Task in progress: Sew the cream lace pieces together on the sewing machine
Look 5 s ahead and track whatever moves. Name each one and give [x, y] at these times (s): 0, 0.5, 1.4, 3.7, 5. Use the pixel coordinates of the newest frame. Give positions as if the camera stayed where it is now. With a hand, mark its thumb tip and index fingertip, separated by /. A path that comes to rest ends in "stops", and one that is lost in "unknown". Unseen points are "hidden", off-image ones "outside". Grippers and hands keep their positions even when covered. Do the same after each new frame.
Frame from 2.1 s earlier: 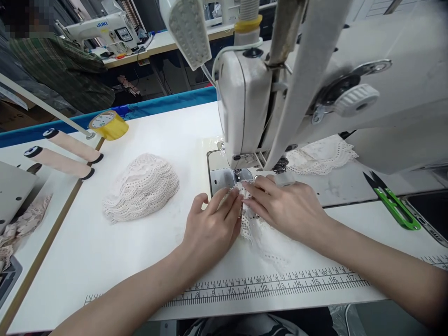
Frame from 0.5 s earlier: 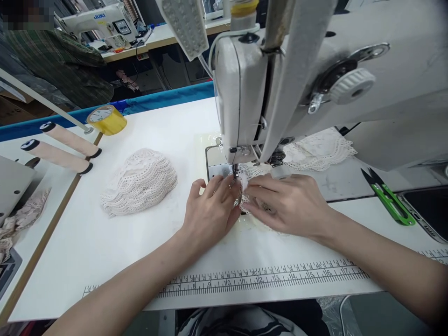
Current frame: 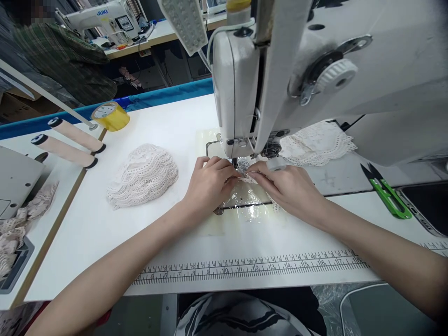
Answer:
cream lace piece: [245, 174] [243, 174] [242, 175] [248, 181] [228, 177]
left hand: [235, 175]/[238, 177] [231, 175]/[237, 180] [238, 195]/[240, 183] [239, 195]/[234, 185] [240, 203]/[241, 181]
right hand: [254, 171]/[251, 174] [249, 179]/[245, 181] [252, 182]/[243, 185] unknown

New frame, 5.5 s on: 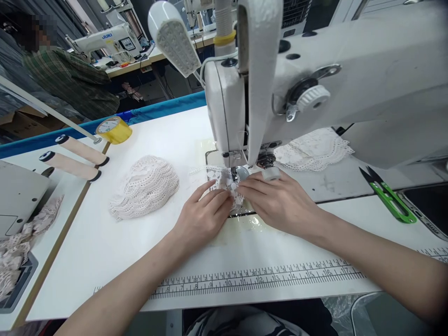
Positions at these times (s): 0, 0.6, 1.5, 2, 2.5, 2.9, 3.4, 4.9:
cream lace piece: [228, 187] [234, 183] [227, 184] [223, 182] [224, 179] [224, 177] [221, 170] [124, 206]
left hand: [229, 205]/[237, 200] [237, 185]/[236, 180] [230, 203]/[240, 191] [229, 197]/[239, 188] [233, 203]/[242, 194] [233, 202]/[238, 192] [231, 194]/[237, 184] [96, 189]/[111, 195]
right hand: [253, 191]/[238, 190] [243, 175]/[246, 178] [252, 193]/[243, 198] [251, 190]/[241, 195] [248, 194]/[240, 192] [246, 194]/[240, 191] [243, 189]/[239, 183] [145, 181]/[143, 186]

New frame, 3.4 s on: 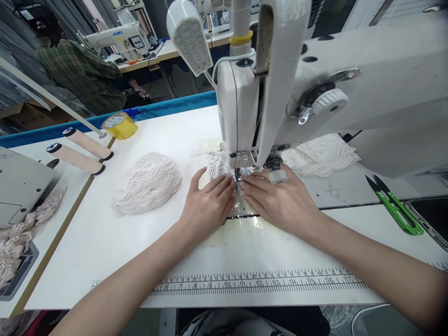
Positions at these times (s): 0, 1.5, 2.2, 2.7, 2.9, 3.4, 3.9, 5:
cream lace piece: [224, 170] [126, 201] [143, 178] hidden hidden hidden hidden hidden
cream lace piece: hidden hidden hidden [302, 152] [301, 151] [255, 241] [236, 250] [230, 234]
left hand: [233, 194]/[240, 184] [100, 182]/[113, 188] [122, 173]/[117, 158] [171, 195]/[170, 185] [226, 204]/[224, 198] [238, 222]/[239, 219] [241, 217]/[239, 208] [228, 208]/[227, 214]
right hand: [246, 190]/[241, 184] [149, 176]/[147, 181] [185, 167]/[168, 165] [295, 168]/[296, 166] [299, 160]/[296, 166] [276, 248]/[277, 256] [244, 227]/[234, 205] [247, 211]/[241, 207]

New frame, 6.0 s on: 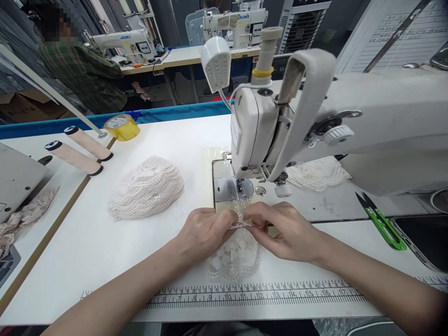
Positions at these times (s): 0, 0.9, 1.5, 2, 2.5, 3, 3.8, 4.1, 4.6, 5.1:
cream lace piece: [235, 248] [241, 251] [245, 241] [247, 223] [246, 219] [247, 216] [242, 205] [245, 199] [247, 199] [241, 198]
left hand: [238, 221]/[234, 226] [237, 229]/[245, 228] [238, 217]/[236, 200] [242, 217]/[247, 204] [246, 215]/[246, 199] [247, 215]/[246, 199] [231, 226]/[228, 231] [239, 214]/[241, 200] [244, 210]/[227, 226] [239, 222]/[247, 213]
right hand: [253, 224]/[245, 220] [262, 245]/[250, 256] [246, 203]/[244, 208] [256, 201]/[254, 200] [258, 202]/[249, 191] [255, 201]/[251, 192] [261, 217]/[265, 225] [260, 209]/[252, 209] [259, 203]/[252, 207] [259, 209]/[252, 214]

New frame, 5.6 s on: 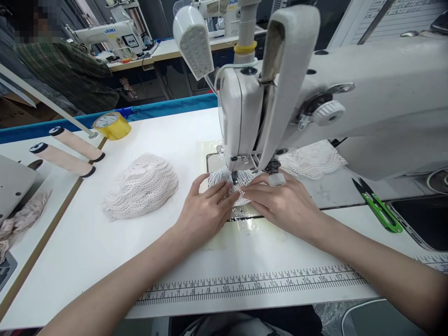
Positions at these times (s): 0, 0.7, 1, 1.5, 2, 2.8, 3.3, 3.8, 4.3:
cream lace piece: [235, 185] [236, 184] [236, 185] [231, 179] [227, 173] [224, 169] [222, 168] [225, 170] [241, 205]
left hand: [232, 202]/[241, 194] [229, 186]/[236, 194] [233, 201]/[239, 198] [233, 205]/[241, 196] [235, 203]/[240, 192] [234, 202]/[238, 192] [234, 201]/[239, 191] [228, 197]/[226, 181] [232, 203]/[239, 190]
right hand: [254, 191]/[246, 196] [248, 183]/[245, 184] [247, 195]/[244, 198] [248, 192]/[244, 195] [249, 189]/[240, 184] [254, 189]/[241, 184] [256, 187]/[241, 180] [262, 187]/[247, 185] [260, 191]/[247, 195]

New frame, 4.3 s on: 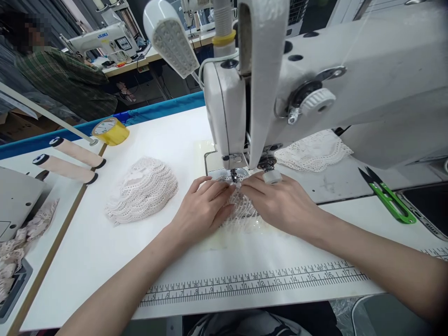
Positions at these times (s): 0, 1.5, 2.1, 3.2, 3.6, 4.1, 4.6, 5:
cream lace piece: [241, 203] [241, 196] [242, 195] [236, 187] [233, 181] [231, 180] [227, 173] [227, 172]
left hand: [232, 202]/[238, 188] [234, 204]/[237, 203] [233, 207]/[240, 195] [232, 206]/[243, 196] [233, 201]/[241, 193] [236, 209]/[240, 199] [234, 206]/[237, 192] [236, 205]/[236, 190]
right hand: [259, 188]/[246, 192] [243, 211]/[246, 200] [258, 198]/[247, 207] [252, 193]/[242, 198] [251, 192]/[242, 197] [245, 197]/[243, 198] [255, 189]/[240, 189] [256, 189]/[242, 191]

